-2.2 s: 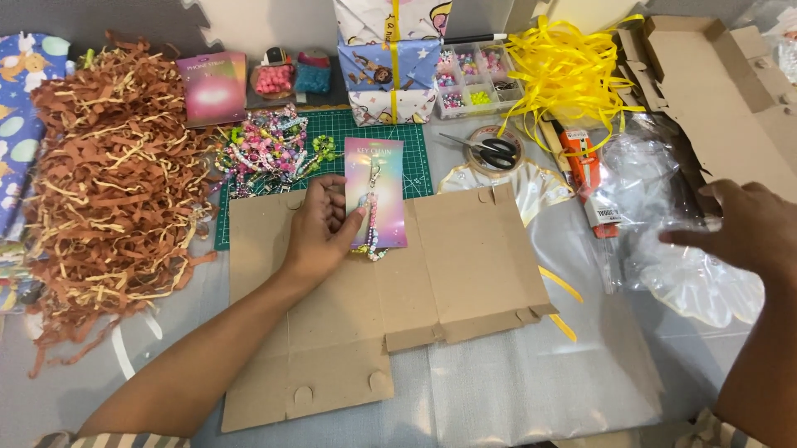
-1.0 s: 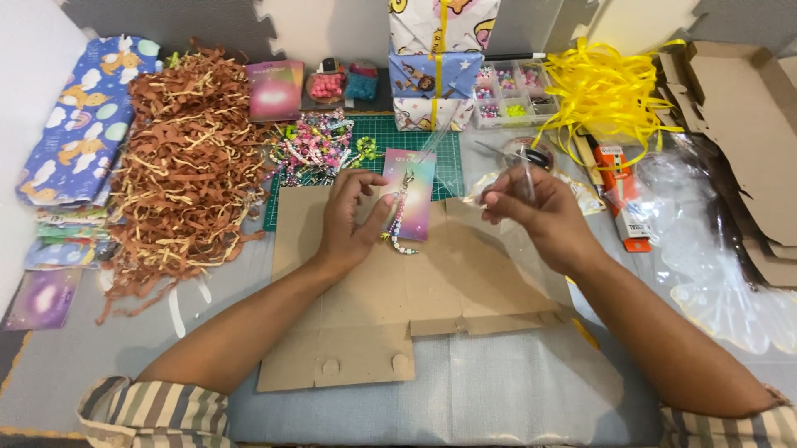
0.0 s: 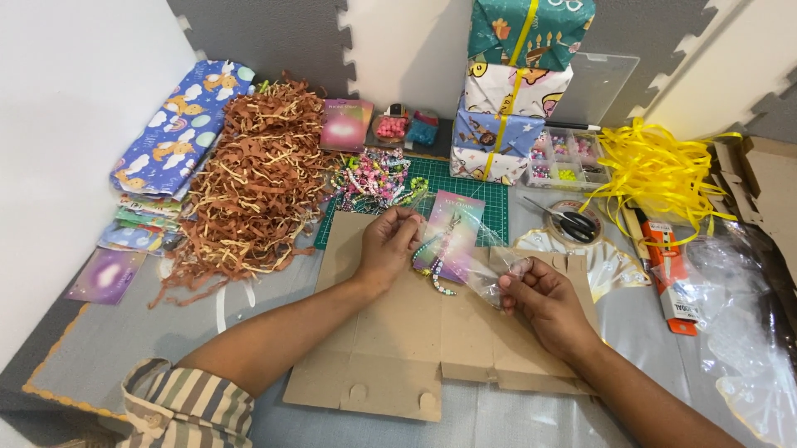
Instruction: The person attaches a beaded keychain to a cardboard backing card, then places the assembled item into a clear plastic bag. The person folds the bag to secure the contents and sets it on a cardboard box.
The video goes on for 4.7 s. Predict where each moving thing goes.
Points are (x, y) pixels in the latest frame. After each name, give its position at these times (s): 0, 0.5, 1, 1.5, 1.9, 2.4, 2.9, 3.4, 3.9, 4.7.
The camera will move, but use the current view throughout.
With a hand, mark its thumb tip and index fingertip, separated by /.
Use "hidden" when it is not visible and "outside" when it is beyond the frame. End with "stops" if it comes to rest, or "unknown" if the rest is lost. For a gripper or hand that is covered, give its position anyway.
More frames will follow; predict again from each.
small clear plastic bag: (463, 253) (467, 253) (468, 256) (463, 260) (460, 261) (453, 257) (445, 271) (444, 291) (447, 289) (455, 269)
left hand: (418, 219)/(424, 220) (415, 218)/(421, 221) (414, 219)/(419, 223) (411, 217)/(416, 226) (404, 215)/(401, 202) (414, 216)/(390, 188) (433, 237)/(414, 187) (453, 274)/(448, 210) (455, 276)/(444, 217) (438, 263)/(459, 237)
right hand: (504, 280)/(508, 276) (518, 269)/(513, 274) (525, 262)/(519, 269) (517, 266)/(514, 269) (519, 265)/(513, 260) (499, 283)/(496, 261) (494, 288)/(486, 274) (479, 314)/(475, 303) (473, 322)/(470, 316) (484, 302)/(482, 297)

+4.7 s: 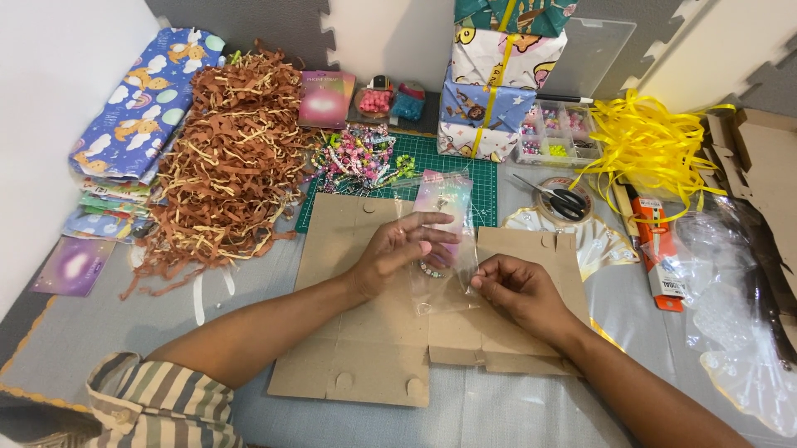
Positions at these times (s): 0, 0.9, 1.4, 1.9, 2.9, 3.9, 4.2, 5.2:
pastel backing card with beaded keychain: (441, 214) (441, 214) (441, 214) (441, 214) (441, 214) (473, 173) (496, 119) (456, 138)
small clear plastic bag: (445, 253) (443, 257) (437, 273) (440, 283) (371, 260) (391, 272) (394, 275) (397, 276)
left hand: (427, 247)/(449, 220) (441, 239)/(454, 233) (450, 265)/(448, 258) (461, 286)/(453, 272) (381, 234)/(384, 239) (395, 257)/(403, 243) (399, 261)/(406, 245) (400, 269)/(413, 246)
right hand: (474, 285)/(472, 281) (473, 289)/(470, 284) (491, 281)/(476, 274) (477, 289)/(473, 285) (469, 266)/(461, 266) (506, 154)/(510, 136) (537, 104)/(548, 90) (503, 127)/(518, 114)

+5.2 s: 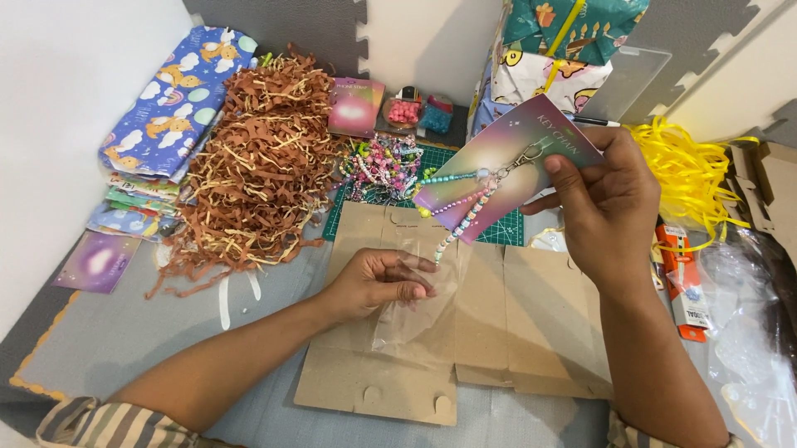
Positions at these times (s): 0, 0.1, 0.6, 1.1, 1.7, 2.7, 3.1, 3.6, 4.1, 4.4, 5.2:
pastel backing card with beaded keychain: (504, 172) (497, 173) (484, 185) (483, 207) (482, 193) (454, 218) (453, 205) (448, 192) (436, 194) (428, 199) (453, 202)
small clear plastic bag: (418, 302) (418, 302) (415, 293) (415, 295) (417, 290) (395, 314) (407, 314) (402, 310) (394, 304) (394, 311) (397, 322)
left hand: (423, 295)/(436, 271) (423, 295)/(434, 271) (420, 268)/(436, 255) (417, 261)/(436, 248) (417, 263)/(434, 238) (413, 255)/(410, 250) (424, 277)/(420, 254) (410, 258)/(416, 234) (420, 265)/(412, 230) (416, 262)/(410, 235) (419, 288)/(419, 248)
right hand: (550, 160)/(567, 148) (542, 163)/(559, 151) (523, 169)/(529, 156) (521, 166)/(523, 163) (534, 158)/(530, 158) (501, 182)/(492, 179) (500, 180)/(497, 177) (487, 179)/(490, 167) (476, 190)/(479, 169) (456, 204)/(466, 175) (479, 198)/(490, 182)

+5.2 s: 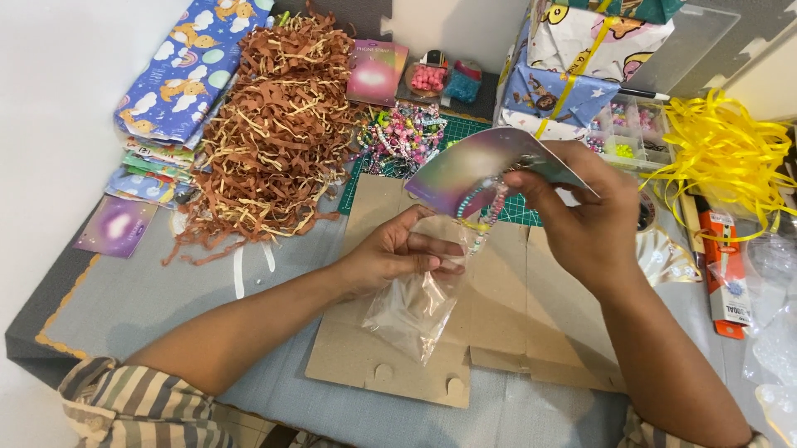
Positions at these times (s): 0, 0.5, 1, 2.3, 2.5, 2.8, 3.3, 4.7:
pastel backing card with beaded keychain: (486, 173) (536, 187) (507, 176) (491, 194) (489, 197) (486, 186) (477, 187) (435, 183)
small clear plastic bag: (416, 299) (422, 315) (421, 317) (412, 306) (412, 307) (414, 304) (426, 299) (422, 281)
left hand: (440, 265)/(443, 223) (446, 300)/(458, 235) (446, 297)/(450, 237) (439, 274)/(448, 222) (439, 271)/(451, 225) (432, 242)/(450, 235) (427, 231)/(443, 230) (418, 218)/(427, 207)
right hand: (512, 171)/(526, 154) (563, 182)/(582, 180) (521, 187)/(539, 165) (508, 205)/(516, 162) (505, 207)/(510, 172) (513, 178)/(510, 152) (502, 166)/(518, 133) (481, 215)/(478, 204)

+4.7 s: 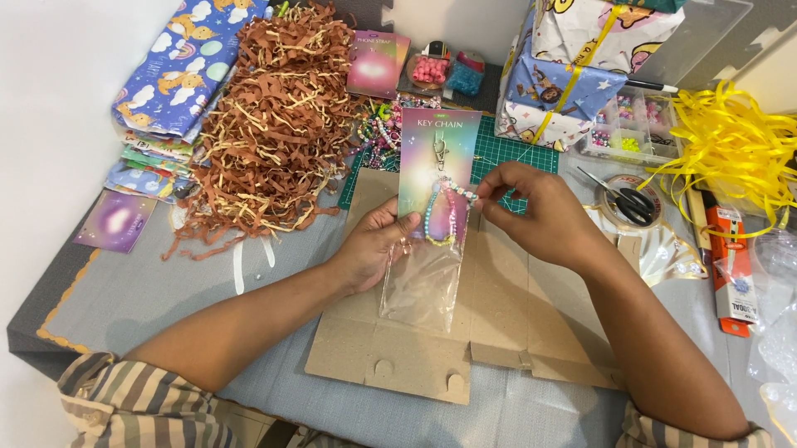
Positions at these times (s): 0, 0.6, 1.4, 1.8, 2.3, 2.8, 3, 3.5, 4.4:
pastel backing card with beaded keychain: (437, 177) (452, 189) (454, 191) (453, 191) (454, 193) (452, 194) (452, 193) (462, 203) (443, 237)
small clear plastic bag: (423, 276) (423, 286) (424, 293) (423, 293) (423, 298) (421, 291) (420, 299) (425, 300) (427, 285)
left hand: (420, 213)/(429, 202) (424, 225)/(434, 215) (428, 230)/(436, 221) (435, 230)/(444, 221) (433, 229)/(442, 221) (434, 228)/(442, 218) (439, 232)/(447, 223) (444, 236)/(453, 229) (436, 239)/(442, 212)
right hand: (484, 209)/(480, 199) (496, 183)/(488, 187) (481, 177)/(484, 170) (483, 165)/(502, 144) (492, 175)/(506, 141) (475, 209)/(488, 185) (458, 207)/(463, 190) (498, 164)/(508, 120) (454, 211)/(463, 176)

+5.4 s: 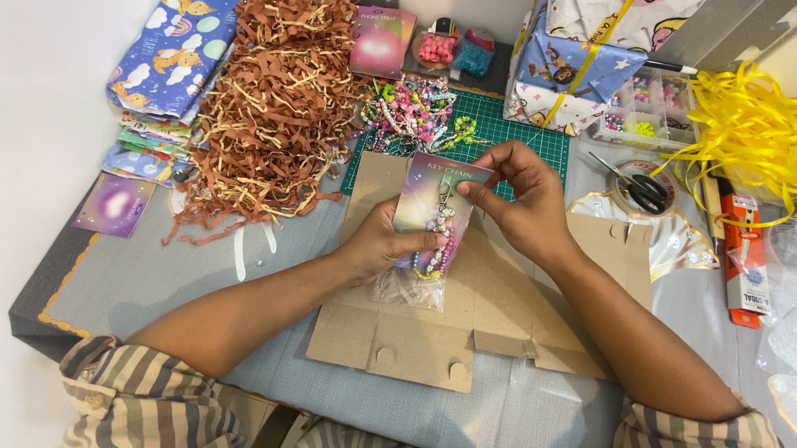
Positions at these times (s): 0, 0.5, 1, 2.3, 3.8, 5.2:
pastel backing card with beaded keychain: (435, 214) (431, 224) (428, 224) (456, 205) (433, 218) (428, 244)
small clear plastic bag: (416, 266) (417, 267) (415, 275) (451, 244) (433, 218) (428, 246)
left hand: (451, 248)/(443, 215) (453, 249)/(443, 207) (455, 249)/(446, 223) (424, 203)/(448, 194) (404, 172)/(409, 169) (419, 191)/(416, 179)
right hand: (461, 189)/(478, 170) (448, 217)/(455, 183) (448, 211)/(460, 181) (486, 159)/(500, 137) (458, 188)/(461, 164) (454, 195)/(469, 195)

